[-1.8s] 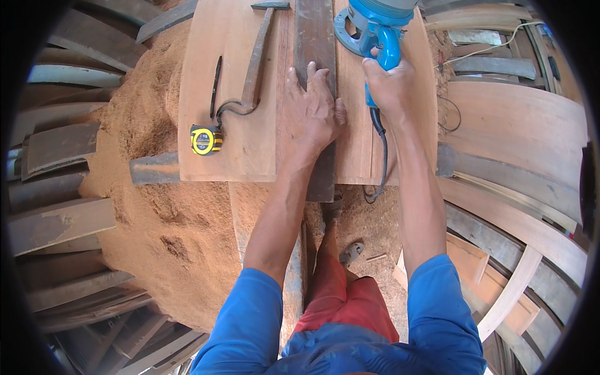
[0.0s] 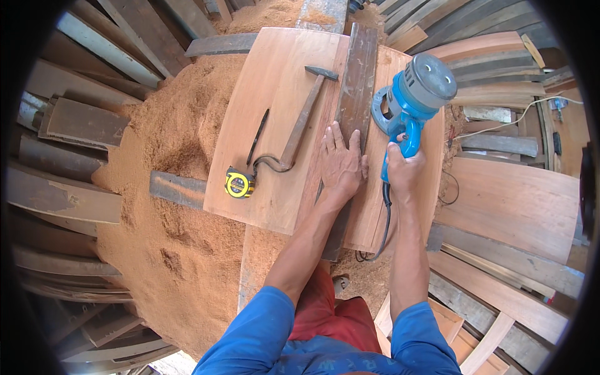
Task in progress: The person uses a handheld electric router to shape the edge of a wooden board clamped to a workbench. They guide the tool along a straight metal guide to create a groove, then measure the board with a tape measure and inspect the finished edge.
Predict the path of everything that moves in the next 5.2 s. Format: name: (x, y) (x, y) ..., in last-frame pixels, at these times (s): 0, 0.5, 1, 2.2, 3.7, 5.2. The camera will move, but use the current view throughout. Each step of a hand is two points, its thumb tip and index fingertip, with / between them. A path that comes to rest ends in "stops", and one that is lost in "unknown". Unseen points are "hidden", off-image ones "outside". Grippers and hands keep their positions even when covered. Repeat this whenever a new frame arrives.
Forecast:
blue electric router: (414, 98) (411, 86) (414, 79) (413, 65) (413, 94) (410, 134)
right hand: (392, 143)/(397, 139) (392, 128)/(397, 122) (393, 120)/(398, 114) (395, 103)/(399, 98) (390, 140)/(394, 135) (382, 189)/(390, 183)

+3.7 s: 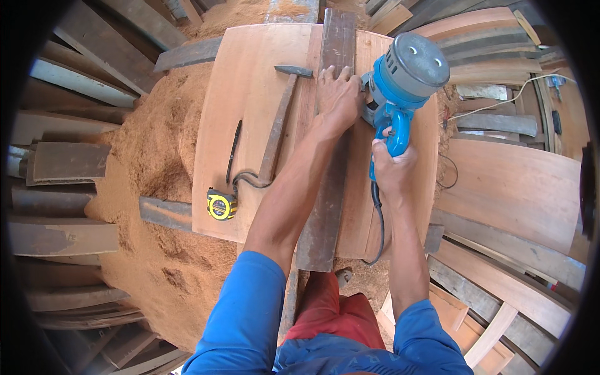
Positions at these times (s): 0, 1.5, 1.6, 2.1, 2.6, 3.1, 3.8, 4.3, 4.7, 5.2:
blue electric router: (401, 86) (400, 132) (401, 113) (401, 64) (400, 48) (398, 45) (397, 39) (396, 35) (395, 32) (396, 30)
left hand: (361, 95)/(358, 78) (357, 131)/(357, 122) (358, 116)/(358, 105) (360, 74)/(360, 62) (361, 60)/(359, 51) (359, 57)/(357, 42) (360, 59)/(349, 33) (355, 63)/(344, 31) (354, 68)/(345, 32) (354, 70)/(346, 32)
right hand: (378, 141)/(382, 134) (373, 195)/(381, 187) (375, 175)/(383, 168) (382, 118)/(386, 112) (383, 99)/(387, 93) (382, 95)/(386, 89) (382, 87)/(384, 82) (382, 83)/(386, 77) (381, 78)/(384, 73) (380, 74)/(384, 69)

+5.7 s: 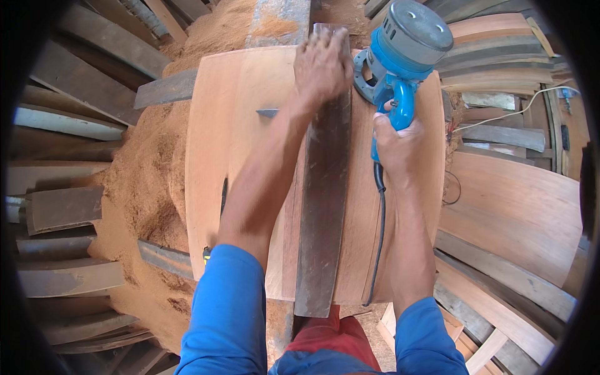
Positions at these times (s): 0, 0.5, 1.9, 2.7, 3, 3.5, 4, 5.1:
blue electric router: (401, 54) (397, 54) (395, 52) (388, 48) (389, 46) (391, 45) (389, 41) (393, 46)
left hand: (347, 62)/(337, 29) (333, 39)/(324, 21) (360, 45)/(330, 10) (361, 50)/(335, 9) (347, 40)/(335, 10) (357, 45)/(351, 22) (358, 42)/(347, 15) (355, 49)/(357, 39)
right hand: (377, 116)/(382, 109) (377, 117)/(382, 109) (380, 100)/(386, 91) (381, 88)/(385, 82) (380, 87)/(385, 81) (379, 84)/(385, 78) (379, 80)/(385, 74) (381, 93)/(385, 88)

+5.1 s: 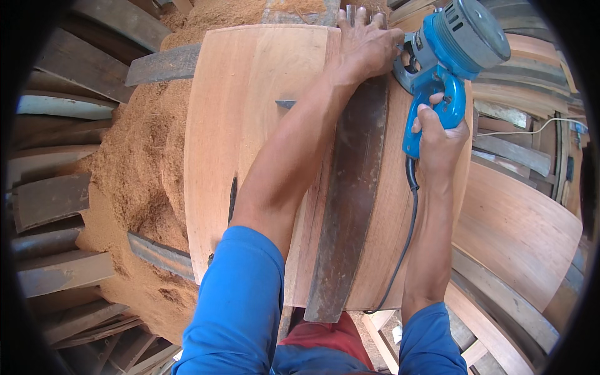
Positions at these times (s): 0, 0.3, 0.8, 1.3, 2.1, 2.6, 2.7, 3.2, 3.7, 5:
blue electric router: (445, 58) (449, 76) (446, 137) (447, 129) (445, 51) (445, 62) (445, 74) (447, 144) (426, 224) (385, 301)
left hand: (395, 47)/(397, 35) (395, 66)/(400, 51) (389, 122)/(396, 111) (388, 114)/(395, 103) (393, 49)/(395, 36) (393, 47)/(386, 34) (395, 58)/(388, 44) (386, 122)/(388, 106) (370, 193)/(375, 179) (344, 279)/(347, 274)
right hand: (422, 106)/(427, 100) (419, 131)/(426, 124) (405, 206)/(414, 197) (407, 198)/(417, 187) (423, 102)/(427, 95) (418, 109)/(423, 101) (417, 123)/(422, 113) (403, 201)/(412, 193) (379, 270)/(388, 261) (350, 333)/(356, 331)

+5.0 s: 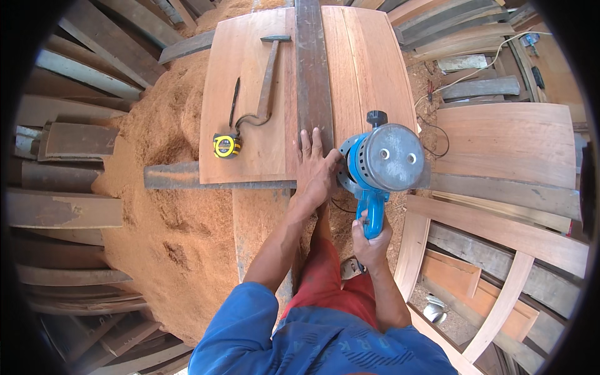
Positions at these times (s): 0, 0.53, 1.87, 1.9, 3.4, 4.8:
blue electric router: (377, 164) (378, 140) (375, 125) (375, 121) (352, 7) outside
left hand: (336, 165)/(336, 157) (334, 144)/(336, 135) (332, 132)/(334, 125) (332, 128)/(334, 122) (327, 24)/(325, 18) (321, 7)/outside
right hand: (356, 222)/(362, 216) (358, 200)/(363, 191) (358, 183)/(364, 173) (358, 179)/(364, 169) (349, 42)/(351, 38) (446, 29)/(449, 25)

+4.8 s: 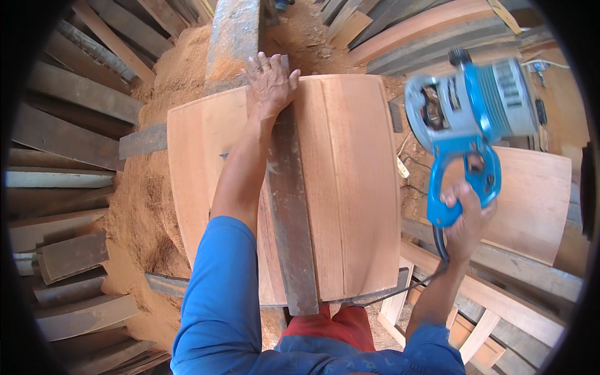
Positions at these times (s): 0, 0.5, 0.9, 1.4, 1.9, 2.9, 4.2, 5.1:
blue electric router: (469, 114) (466, 253) (430, 260) (394, 236) (376, 229) (373, 287) stops
wide light wooden board: (286, 183) (286, 183) (286, 183) (286, 183) (286, 183) (286, 183) (275, 197) (278, 199)
left hand: (294, 70)/(275, 53) (320, 188)/(322, 163) (317, 204)/(317, 179) (309, 210)/(314, 180) (320, 219)/(322, 189) (320, 204)/(321, 179) (193, 246)/(178, 237) (190, 247)/(178, 238)
right hand: (464, 183)/(471, 157) (453, 276)/(457, 265) (421, 273)/(421, 267) (394, 240)/(391, 238) (374, 235)/(370, 233) (403, 259)/(408, 250) (350, 286)/(371, 279) (314, 289)/(335, 276)

